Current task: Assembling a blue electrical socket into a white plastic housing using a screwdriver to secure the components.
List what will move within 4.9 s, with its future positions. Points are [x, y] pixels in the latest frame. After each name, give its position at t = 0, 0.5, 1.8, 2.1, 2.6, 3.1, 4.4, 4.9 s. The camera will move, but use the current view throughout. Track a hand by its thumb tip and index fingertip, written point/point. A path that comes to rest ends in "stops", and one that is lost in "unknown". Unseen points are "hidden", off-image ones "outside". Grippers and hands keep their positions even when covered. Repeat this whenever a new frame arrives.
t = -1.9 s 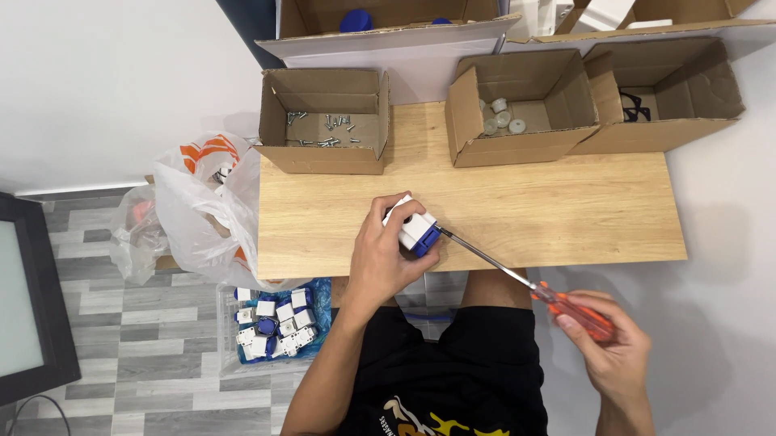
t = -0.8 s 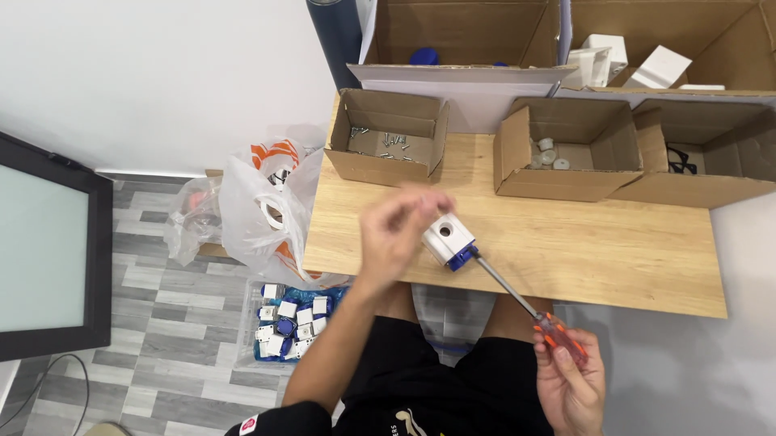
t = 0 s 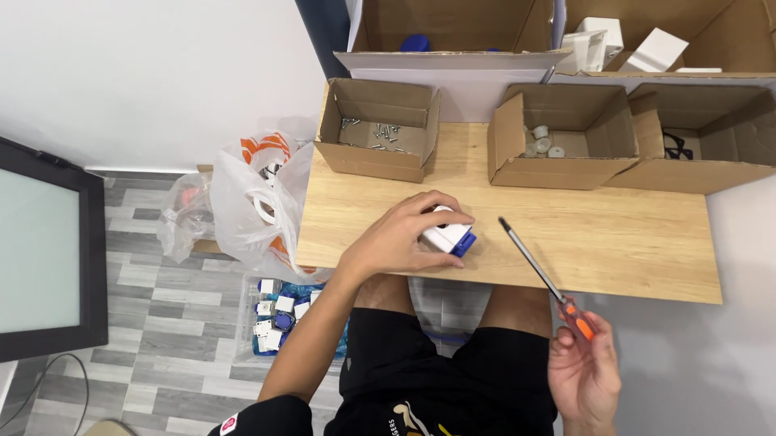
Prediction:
white housing with blue socket: [450, 235] [440, 232] [441, 243] stops
orange-handled screwdriver: [563, 302] [573, 311] [553, 315] [555, 311] [558, 307] stops
left hand: [463, 265]/[471, 224] [460, 221]/[453, 214] [465, 280]/[466, 232] [464, 281]/[464, 236] stops
right hand: [602, 334]/[590, 317] [625, 339]/[615, 330] [611, 333]/[594, 331] [600, 332]/[598, 320] [586, 332]/[597, 327] [605, 324]/[599, 310] [579, 340]/[590, 305] [588, 333]/[604, 329]

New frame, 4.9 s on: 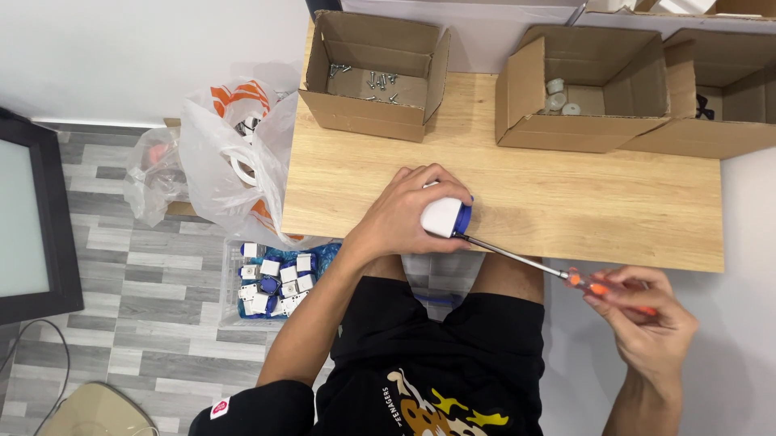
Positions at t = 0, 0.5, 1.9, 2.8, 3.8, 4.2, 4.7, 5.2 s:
right hand: [591, 302]/[609, 299] [606, 289]/[596, 279] [611, 278]/[595, 288] [606, 301]/[602, 286] [613, 293]/[602, 283] [602, 309]/[624, 279] [611, 288]/[617, 272] [628, 267]/[597, 277]

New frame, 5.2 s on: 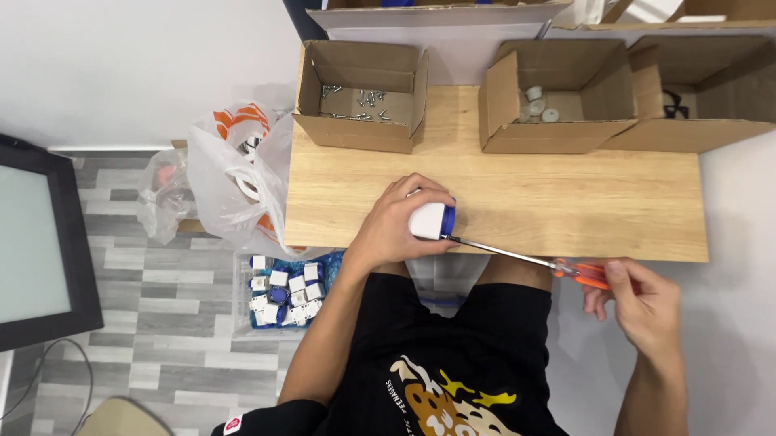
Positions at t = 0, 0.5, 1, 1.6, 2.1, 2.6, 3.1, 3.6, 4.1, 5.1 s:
white housing with blue socket: [430, 219] [431, 214] [429, 208] [429, 208] [428, 211] [429, 190] stops
orange-handled screwdriver: [554, 265] [603, 258] [544, 231] [553, 204] [558, 194] [571, 192] [561, 199] [556, 209] [556, 211] [561, 206]
small silver screw: [445, 237] [473, 247] hidden hidden hidden hidden hidden hidden hidden hidden
left hand: [456, 245]/[454, 207] [459, 247]/[451, 191] [431, 215]/[428, 203] [391, 108]/[381, 87] [429, 236]/[442, 202] [427, 177]/[431, 169] [462, 201]/[448, 163] [458, 202]/[449, 168] stops
right hand: [611, 260]/[585, 271] [662, 264]/[660, 252] [597, 227]/[596, 215] [603, 207]/[599, 199] [613, 193]/[610, 186] [638, 177]/[631, 178] [626, 181]/[624, 184] [609, 188]/[617, 204] [608, 204]/[611, 198] [599, 220]/[619, 197]

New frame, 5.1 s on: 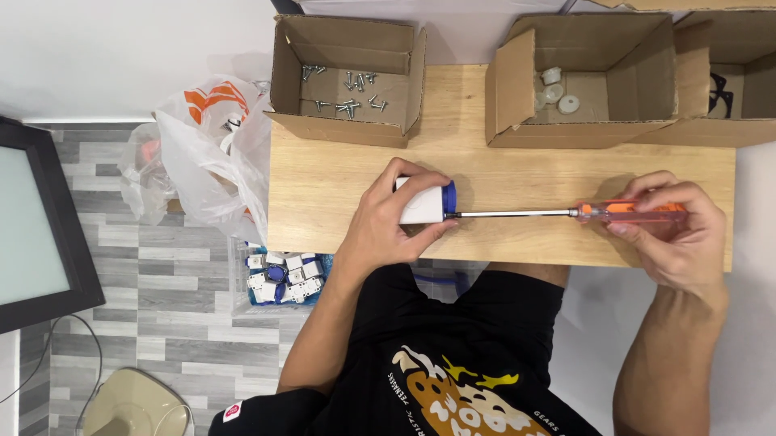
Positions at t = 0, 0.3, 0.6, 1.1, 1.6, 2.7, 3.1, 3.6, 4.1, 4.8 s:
orange-handled screwdriver: [574, 212] [568, 219] [570, 218] [566, 221] [567, 220] [581, 222] [576, 226] [581, 230] [574, 233] [578, 237]
right hand: [615, 230]/[642, 207] [634, 203]/[627, 225] [622, 233]/[640, 213] [619, 214]/[615, 216] [631, 210]/[616, 205] [632, 236]/[653, 218] [634, 226]/[623, 217] [632, 248]/[641, 223] [641, 229]/[619, 212] [651, 263]/[649, 233]

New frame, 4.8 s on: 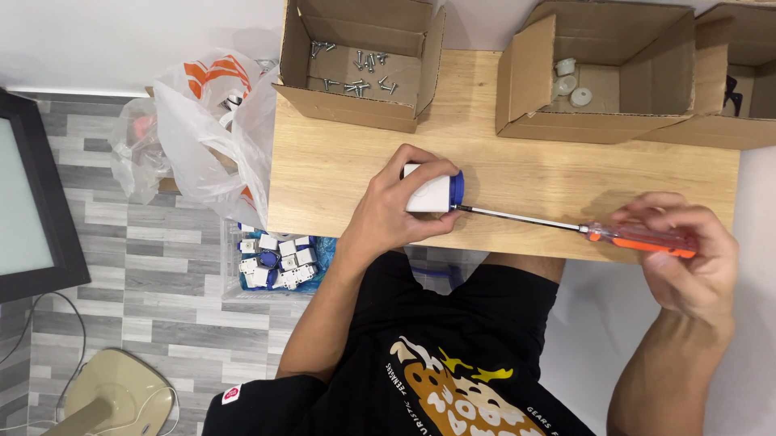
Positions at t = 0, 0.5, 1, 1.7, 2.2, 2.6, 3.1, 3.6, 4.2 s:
orange-handled screwdriver: [583, 229] [587, 219] [582, 221] [595, 217] [594, 188] [583, 182] [572, 183] [574, 185] [568, 184]
dark blue bottle cap: hidden hidden hidden hidden hidden hidden hidden outside [271, 17]
left hand: [461, 210]/[455, 169] [460, 209]/[456, 168] [458, 207]/[454, 169] [474, 214]/[479, 197] [436, 158]/[433, 138] [357, 32]/outside outside outside [300, 45]/outside
right hand: [656, 258]/[655, 227] [632, 242]/[653, 229] [639, 232]/[637, 216] [645, 242]/[667, 232] [644, 211]/[667, 202] [627, 208]/[648, 198] [621, 205]/[636, 197] [623, 207]/[638, 197] [617, 205]/[629, 195]

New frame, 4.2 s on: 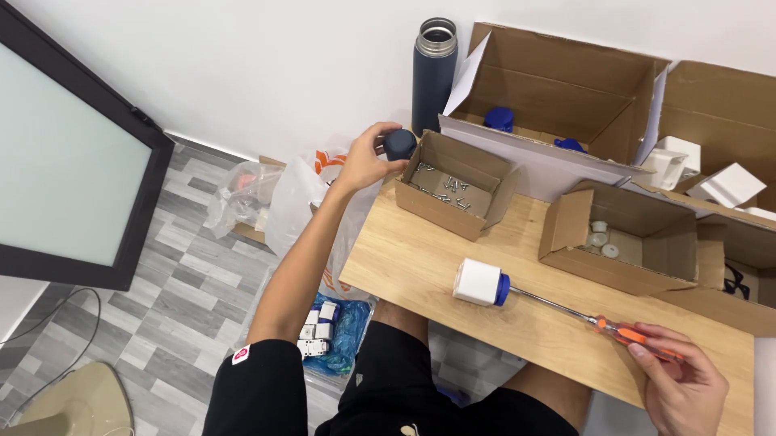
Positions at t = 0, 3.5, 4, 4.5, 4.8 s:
dark blue thermos bottle: [433, 79] hidden hidden outside outside
dark blue bottle cap: [399, 144] [414, 148] stops

